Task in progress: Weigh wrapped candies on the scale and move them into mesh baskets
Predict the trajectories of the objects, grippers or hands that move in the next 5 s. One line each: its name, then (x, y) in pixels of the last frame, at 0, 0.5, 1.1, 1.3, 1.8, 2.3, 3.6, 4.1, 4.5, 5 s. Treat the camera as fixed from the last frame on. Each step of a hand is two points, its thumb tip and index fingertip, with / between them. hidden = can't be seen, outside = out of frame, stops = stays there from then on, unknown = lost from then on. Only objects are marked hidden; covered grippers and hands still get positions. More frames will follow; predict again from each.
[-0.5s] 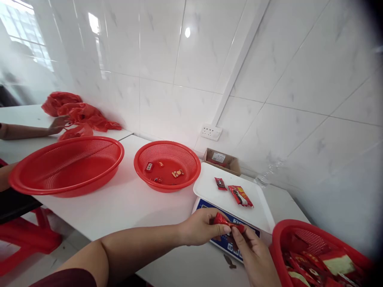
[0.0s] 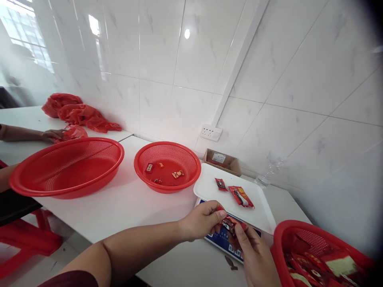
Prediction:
dark red candy with white print: (230, 225) (225, 213) (242, 205) (240, 198) (231, 195) (363, 265) hidden hidden hidden hidden
left hand: (230, 210)/(221, 219) (229, 213)/(223, 208) (225, 218)/(221, 204) (222, 232)/(220, 223) (205, 252)/(206, 250) (201, 256)/(203, 256) stops
right hand: (235, 223)/(229, 222) (233, 227)/(230, 213) (242, 208)/(243, 203) (239, 198)/(240, 194) (235, 198)/(235, 194) (350, 260)/(343, 245) outside/(309, 250) (302, 268)/(286, 253) outside/(305, 260) (278, 267)/(271, 255)

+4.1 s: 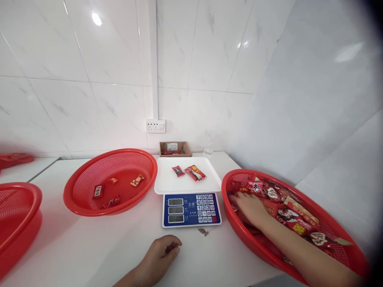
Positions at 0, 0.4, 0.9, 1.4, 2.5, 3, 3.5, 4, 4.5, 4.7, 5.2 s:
small orange-red candy: hidden hidden hidden hidden (249, 200) (249, 200) (204, 168) (182, 178) (182, 181) (182, 183) (183, 186)
right hand: (241, 205)/(233, 200) (260, 208)/(241, 198) (231, 213)/(226, 207) (244, 186)/(243, 184) (244, 192)/(241, 186) (245, 192)/(241, 187) (202, 170)/(198, 168) (185, 169)/(180, 169) (177, 174)/(176, 169) (173, 181)/(174, 172) (184, 176)/(185, 170)

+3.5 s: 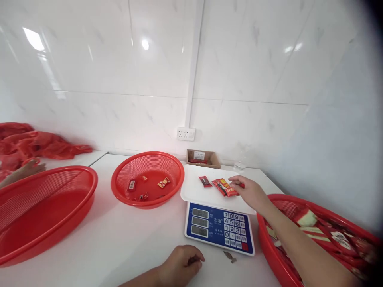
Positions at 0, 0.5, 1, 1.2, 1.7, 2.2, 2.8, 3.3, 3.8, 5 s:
small orange-red candy: (237, 183) (209, 189) (209, 193) (209, 195) (210, 198) stops
red candy with white round logo: hidden hidden hidden hidden hidden hidden hidden (277, 214) (227, 193) (216, 188)
right hand: (234, 185)/(229, 182) (214, 180)/(208, 179) (205, 184)/(203, 178) (200, 190)/(201, 181) (212, 188)/(213, 181) (277, 237)/(273, 235) (269, 233)/(263, 222) (286, 209)/(278, 206) (231, 188)/(225, 187) (219, 190)/(218, 185)

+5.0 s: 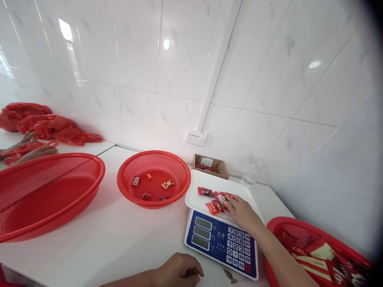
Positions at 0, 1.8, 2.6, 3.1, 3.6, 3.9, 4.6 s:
red mesh basket: (154, 179) (150, 197) (105, 240) (40, 197) stops
red mesh basket: (47, 195) (47, 195) (47, 195) (142, 164) (153, 178) stops
left hand: (197, 283)/(205, 279) (137, 211)/(138, 196) (121, 173)/(122, 170) (151, 180)/(149, 177) (195, 205)/(193, 187) (227, 216)/(223, 197) (212, 191)/(210, 187)

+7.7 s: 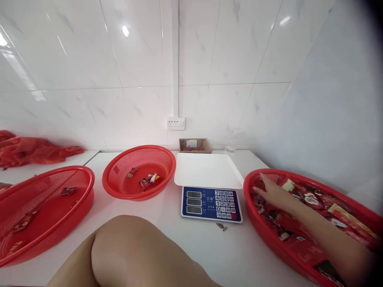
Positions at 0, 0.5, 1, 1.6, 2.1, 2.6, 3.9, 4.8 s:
red square snack packet: hidden hidden hidden hidden hidden (209, 166) (201, 172) (201, 172)
right hand: (254, 184)/(255, 174) (259, 206)/(249, 194) (279, 233)/(265, 231) (276, 200)/(273, 203) unknown

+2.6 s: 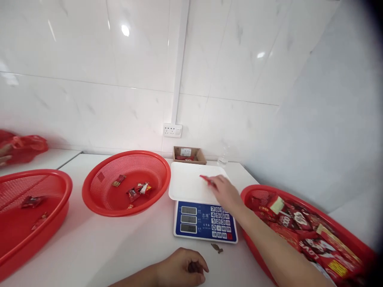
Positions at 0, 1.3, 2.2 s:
red square snack packet: (208, 180) (198, 186) (198, 186)
right hand: (212, 184)/(208, 181) (256, 230)/(253, 215) (260, 216)/(262, 226)

